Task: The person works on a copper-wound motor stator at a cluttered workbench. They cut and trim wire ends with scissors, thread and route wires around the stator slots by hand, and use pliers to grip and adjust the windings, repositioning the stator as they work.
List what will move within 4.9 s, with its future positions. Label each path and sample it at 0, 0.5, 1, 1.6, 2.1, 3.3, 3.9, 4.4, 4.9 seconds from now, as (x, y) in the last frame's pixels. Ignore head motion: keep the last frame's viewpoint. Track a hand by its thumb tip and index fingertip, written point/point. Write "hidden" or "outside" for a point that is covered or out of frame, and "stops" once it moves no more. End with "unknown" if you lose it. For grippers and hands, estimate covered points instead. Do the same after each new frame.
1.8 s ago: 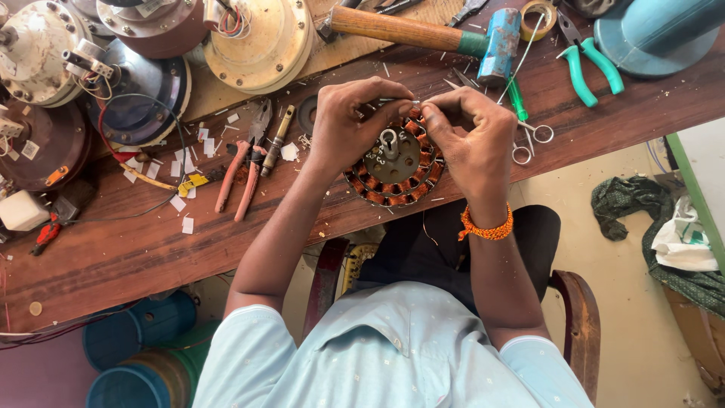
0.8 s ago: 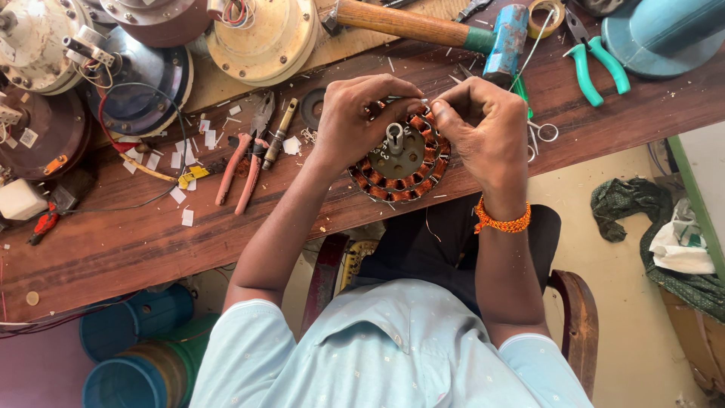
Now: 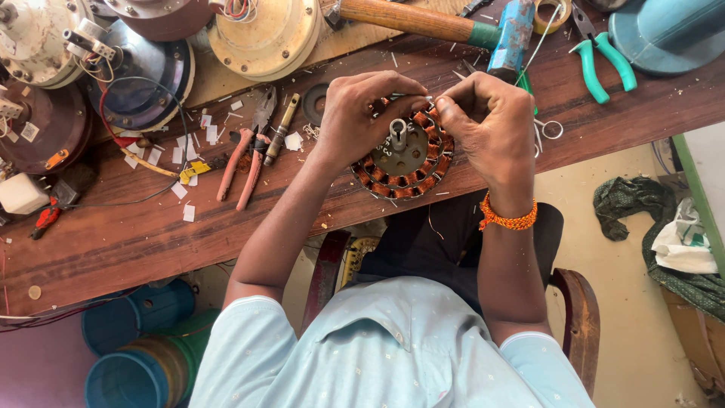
right hand: (441, 99)/(443, 101) (438, 98)/(444, 92) (453, 110)/(458, 90) (460, 114)/(460, 119) (455, 106)/(459, 118) (453, 104)/(455, 116) (453, 105)/(455, 115) (435, 106)/(447, 104) (435, 105)/(444, 100)

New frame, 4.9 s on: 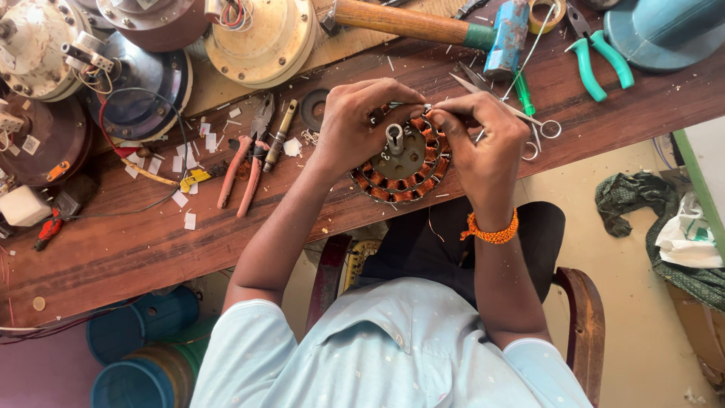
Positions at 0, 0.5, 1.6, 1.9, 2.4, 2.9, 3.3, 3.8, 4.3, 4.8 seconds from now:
short white insulating sleeve: (427, 107) (427, 106) (429, 117) (431, 120) (422, 123) (426, 120) (431, 111) (432, 110) (436, 132) (444, 137)
left hand: (418, 111)/(418, 99) (418, 108)/(416, 98) (419, 125)/(421, 109) (416, 129)/(428, 109) (421, 127)/(431, 61) (422, 128)/(427, 47) (414, 111)/(420, 83) (408, 98)/(416, 86) (423, 103)/(439, 89) (420, 107)/(447, 88)
right hand: (430, 107)/(439, 102) (438, 109)/(444, 109) (428, 123)/(439, 119) (426, 128)/(443, 114) (437, 116)/(442, 116) (444, 123)/(444, 119) (450, 120)/(452, 119) (443, 114)/(447, 103) (435, 124)/(446, 119) (442, 136)/(449, 129)

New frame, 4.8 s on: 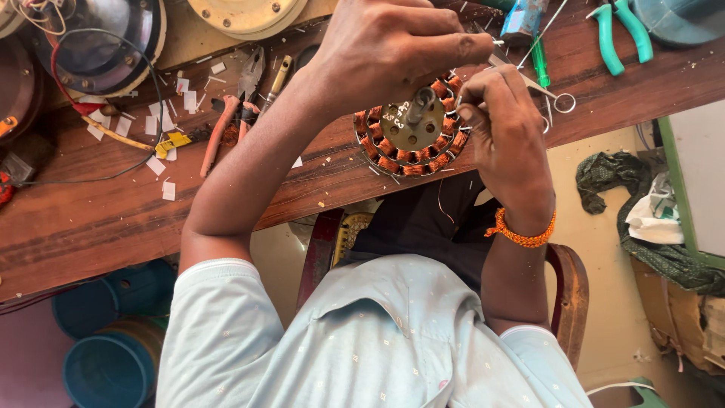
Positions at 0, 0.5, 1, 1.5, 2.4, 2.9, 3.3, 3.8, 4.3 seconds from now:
steel scissors: (529, 84) (529, 84) (529, 84) (529, 84) (529, 84) (529, 84) (529, 84) (527, 99) (540, 116)
short white insulating sleeve: (460, 102) (475, 107) (477, 114) (486, 112) (510, 126) (496, 126) hidden hidden hidden
left hand: (438, 66)/(473, 44) (446, 71)/(491, 54) (480, 82)/(509, 73) (502, 90)/(533, 80) (497, 89)/(535, 75) (495, 95)/(521, 77) (485, 80)/(511, 63) (406, 79)/(418, 73) (391, 74)/(393, 66)
right hand: (457, 101)/(467, 93) (465, 105)/(472, 107) (463, 116)/(474, 108) (466, 114)/(473, 107) (488, 125)/(496, 124) (478, 126)/(483, 121) (554, 90)/(552, 87) (536, 119)/(546, 95) (571, 145)/(583, 113)

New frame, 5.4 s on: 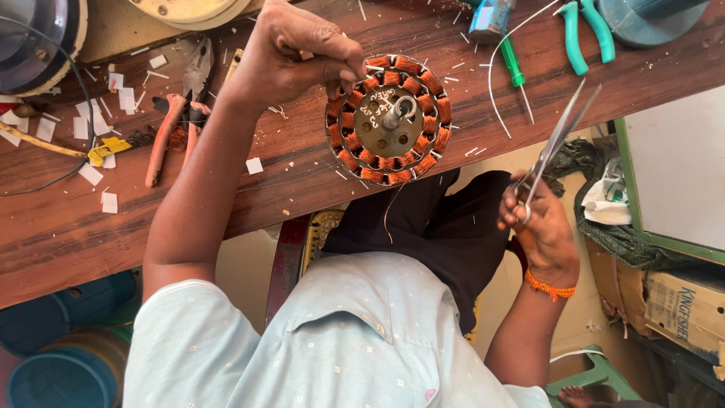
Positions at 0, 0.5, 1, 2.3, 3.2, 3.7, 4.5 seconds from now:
steel scissors: (545, 159) (489, 226) (474, 217) (464, 200) (504, 145) (457, 89) (457, 89)
left hand: (358, 74)/(358, 67) (358, 75)/(363, 66) (361, 79)/(364, 67) (363, 75)/(368, 67) (377, 70)/(388, 59) (426, 68)/(438, 54) (440, 77)/(469, 61)
right hand: (516, 214)/(514, 175) (526, 300)/(457, 260) (516, 291)/(454, 254) (483, 259)/(451, 227) (488, 198)/(488, 172) (483, 83)/(485, 63) (428, 120)/(431, 105)

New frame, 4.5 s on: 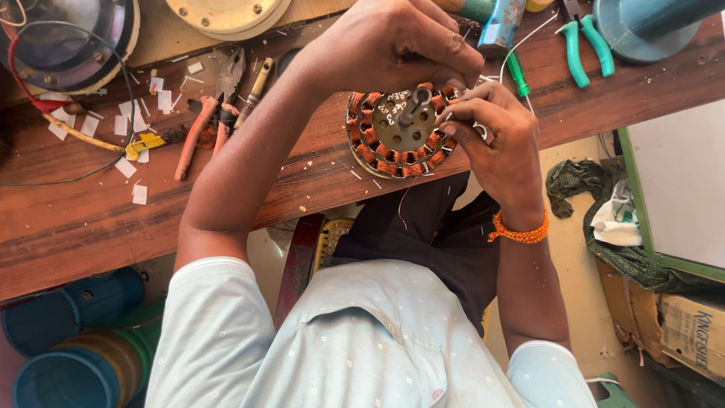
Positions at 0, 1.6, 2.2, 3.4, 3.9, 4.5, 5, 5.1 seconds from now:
thin copper lead wire: (400, 205) (406, 211) (395, 171) (383, 176) (396, 170) (395, 177) stops
left hand: (451, 81)/(477, 66) (282, 60)/(283, 64) (357, 154)/(355, 145) (366, 176)/(375, 160) (335, 162)/(330, 149) (369, 175)/(372, 160) stops
right hand: (439, 123)/(442, 109) (412, 216)/(412, 210) (413, 164)/(423, 161) (390, 178)/(391, 159) (402, 170)/(405, 160) (407, 184)/(416, 173) stops

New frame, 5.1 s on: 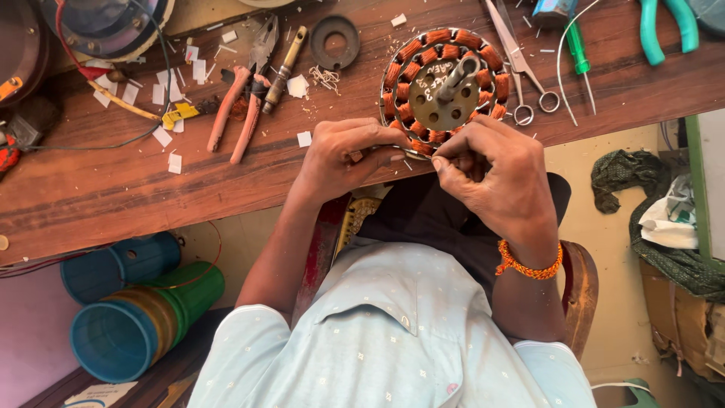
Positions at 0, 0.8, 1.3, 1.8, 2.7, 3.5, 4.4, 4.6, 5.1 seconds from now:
thin copper lead wire: (429, 158) (432, 157) (430, 156) (429, 154) (433, 153) (461, 144) hidden hidden hidden
left hand: (401, 157)/(405, 139) (402, 153)/(406, 137) (402, 154)/(406, 136) (404, 153)/(408, 136) (416, 155)/(420, 140) (415, 138)/(418, 118) (466, 154)/(497, 137) (467, 164)/(494, 143) (468, 153)/(494, 119)
right hand: (441, 161)/(446, 154) (441, 160)/(448, 155) (439, 158)/(446, 151) (437, 154)/(446, 141) (435, 154)/(446, 139) (464, 144)/(476, 141) (486, 141)/(501, 142) (490, 141)/(497, 148) (476, 136)/(492, 139)

